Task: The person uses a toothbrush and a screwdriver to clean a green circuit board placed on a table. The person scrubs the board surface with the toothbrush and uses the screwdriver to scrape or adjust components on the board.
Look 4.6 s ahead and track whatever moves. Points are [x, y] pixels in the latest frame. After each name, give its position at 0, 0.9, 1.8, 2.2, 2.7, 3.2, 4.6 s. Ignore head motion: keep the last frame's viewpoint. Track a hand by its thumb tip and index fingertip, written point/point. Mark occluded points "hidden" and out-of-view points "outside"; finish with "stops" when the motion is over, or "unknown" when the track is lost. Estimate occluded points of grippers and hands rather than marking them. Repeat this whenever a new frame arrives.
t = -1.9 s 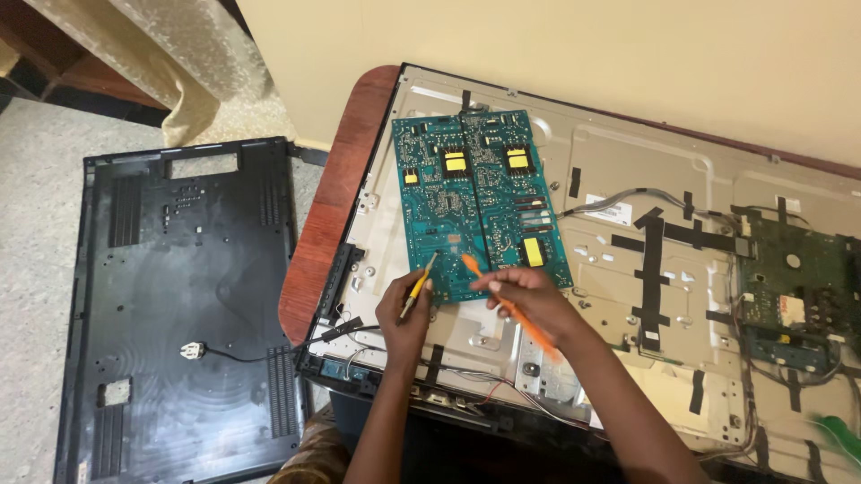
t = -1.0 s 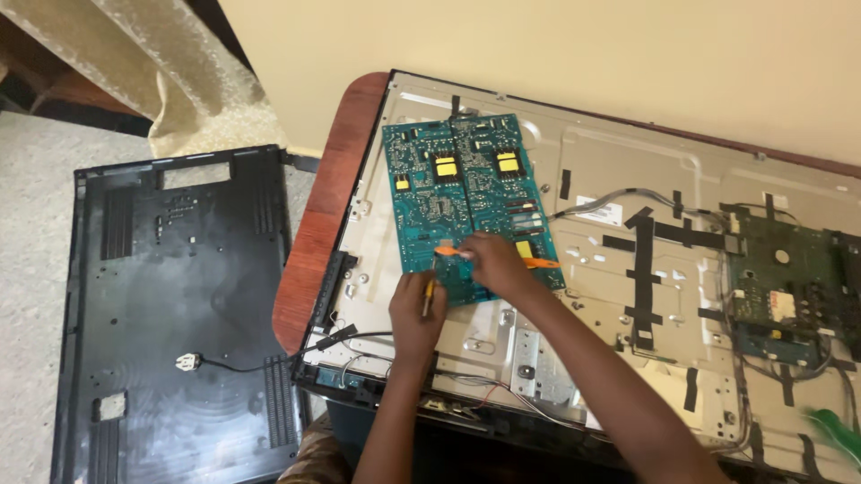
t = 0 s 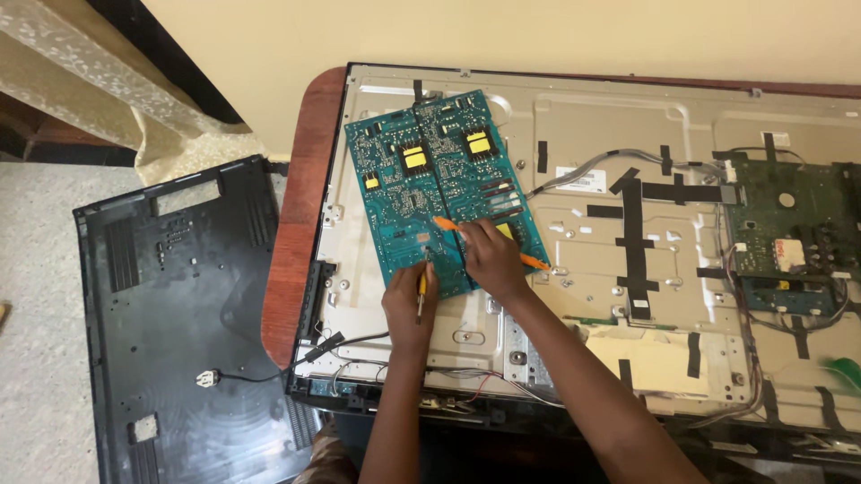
yellow screwdriver: [422, 285] [412, 282] [378, 256] [367, 248] [369, 249] [379, 251] [425, 285]
left hand: [431, 274]/[427, 267] [424, 268]/[422, 269] [405, 254]/[409, 246] [392, 243]/[393, 245] [395, 247]/[396, 245] [404, 245]/[400, 244] [425, 266]/[422, 264]

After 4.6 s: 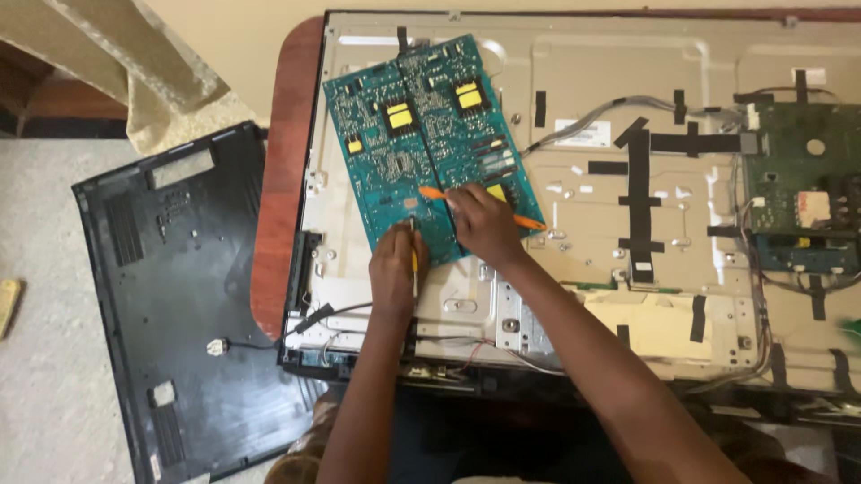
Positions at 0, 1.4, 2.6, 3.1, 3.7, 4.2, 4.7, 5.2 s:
orange toothbrush: [482, 208] [481, 214] [475, 218] [475, 223] [471, 222] [471, 221] [470, 232] [477, 223]
yellow screwdriver: [414, 261] [422, 266] [420, 275] [419, 281] [402, 271] [409, 274] [363, 271] [370, 267]
green circuit board with yellow transformers: [429, 156] [430, 160] [432, 165] [428, 174] [425, 175] [424, 170] [425, 173] [422, 166]
left hand: [413, 241]/[411, 239] [419, 243]/[412, 234] [419, 245]/[413, 236] [417, 248]/[410, 237] [408, 247]/[405, 237] [417, 243]/[408, 228] [361, 239]/[363, 233] [369, 242]/[368, 231]
right hand: [459, 212]/[448, 199] [457, 214]/[445, 201] [457, 219]/[442, 209] [457, 221]/[440, 210] [453, 219]/[437, 208] [453, 217]/[439, 205] [443, 241]/[428, 222] [440, 233]/[435, 219]

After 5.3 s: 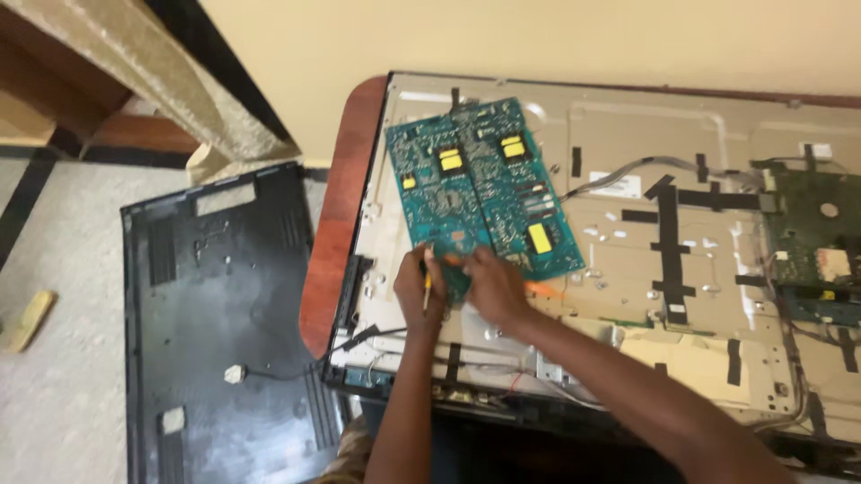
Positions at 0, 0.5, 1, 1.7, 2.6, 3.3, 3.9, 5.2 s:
orange toothbrush: [500, 276] [514, 257] [531, 232] [535, 231] [534, 226] [531, 230] [532, 229] [501, 286]
yellow screwdriver: [428, 281] [427, 272] [431, 275] [454, 272] [465, 275] [465, 277] [467, 274] [426, 310]
left hand: [426, 248]/[423, 240] [427, 253]/[424, 248] [445, 262]/[438, 257] [462, 258]/[460, 258] [464, 259]/[464, 264] [467, 254]/[465, 259] [466, 255]/[463, 257] [448, 350]/[430, 275]
right hand: [473, 274]/[462, 250] [478, 250]/[480, 239] [511, 217]/[508, 207] [512, 218]/[511, 204] [509, 217]/[510, 206] [509, 215]/[508, 207] [508, 213]/[508, 204] [474, 275]/[466, 265]

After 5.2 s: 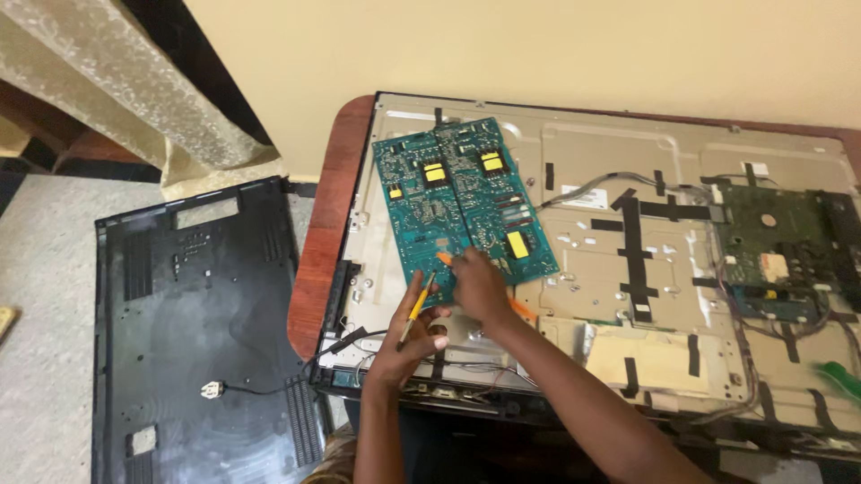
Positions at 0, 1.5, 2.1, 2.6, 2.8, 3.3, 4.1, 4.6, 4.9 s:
orange toothbrush: [487, 286] [468, 275] [424, 267] [409, 261] [411, 261] [412, 255] [419, 244] stops
yellow screwdriver: [418, 305] [466, 267] [485, 260] [488, 254] [485, 257] [476, 273] stops
left hand: [440, 341]/[422, 273] [451, 283]/[457, 283] [429, 287]/[422, 278] [413, 281]/[407, 244] [415, 281]/[417, 251] [421, 270]/[403, 248] stops
right hand: [461, 277]/[454, 268] [475, 263]/[464, 254] [481, 249]/[468, 234] [474, 248]/[460, 240] [470, 250]/[458, 249] [466, 261]/[471, 263] [468, 261]/[471, 264] [465, 260]/[468, 265] [465, 258]/[466, 257]

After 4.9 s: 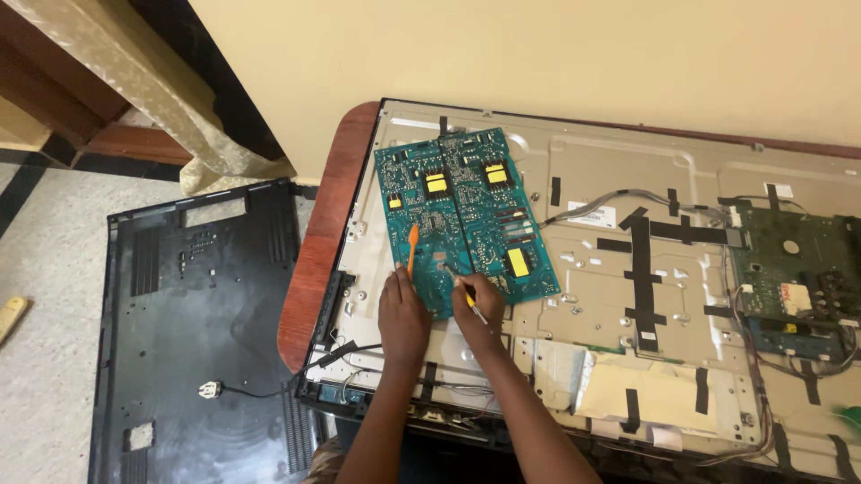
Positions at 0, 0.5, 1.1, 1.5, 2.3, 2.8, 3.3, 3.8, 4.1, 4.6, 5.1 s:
orange toothbrush: [410, 270] [410, 270] [399, 265] [408, 261] [411, 263] [414, 267] [416, 261] [420, 264] [420, 268] [416, 259] [424, 259]
yellow screwdriver: [467, 296] [486, 260] [484, 264] [483, 262] [476, 264] [479, 271] [477, 264] stops
left hand: [410, 293]/[398, 264] [411, 294]/[398, 266] [407, 282]/[391, 260] [412, 279]/[398, 254] [415, 288]/[403, 261] [417, 284]/[406, 255] [417, 294]/[409, 261] stops
right hand: [459, 281]/[460, 280] [463, 256]/[464, 250] [460, 268]/[463, 262] [458, 265]/[463, 262] [457, 270]/[461, 266] [453, 271]/[459, 267] [455, 270]/[462, 266] [445, 265]/[453, 263] stops

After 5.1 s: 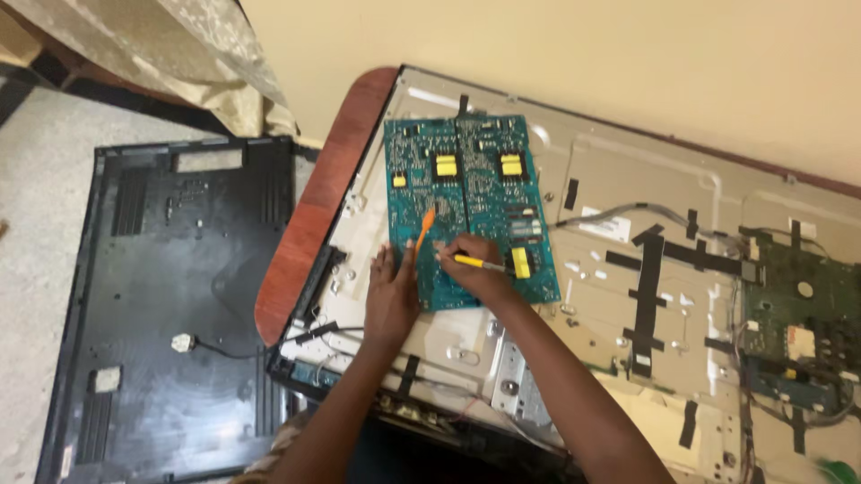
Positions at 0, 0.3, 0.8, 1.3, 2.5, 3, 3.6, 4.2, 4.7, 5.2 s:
yellow screwdriver: [470, 261] [464, 255] [468, 265] [476, 257] [475, 265] [472, 272] [458, 284] [456, 281] [460, 286] [455, 277]

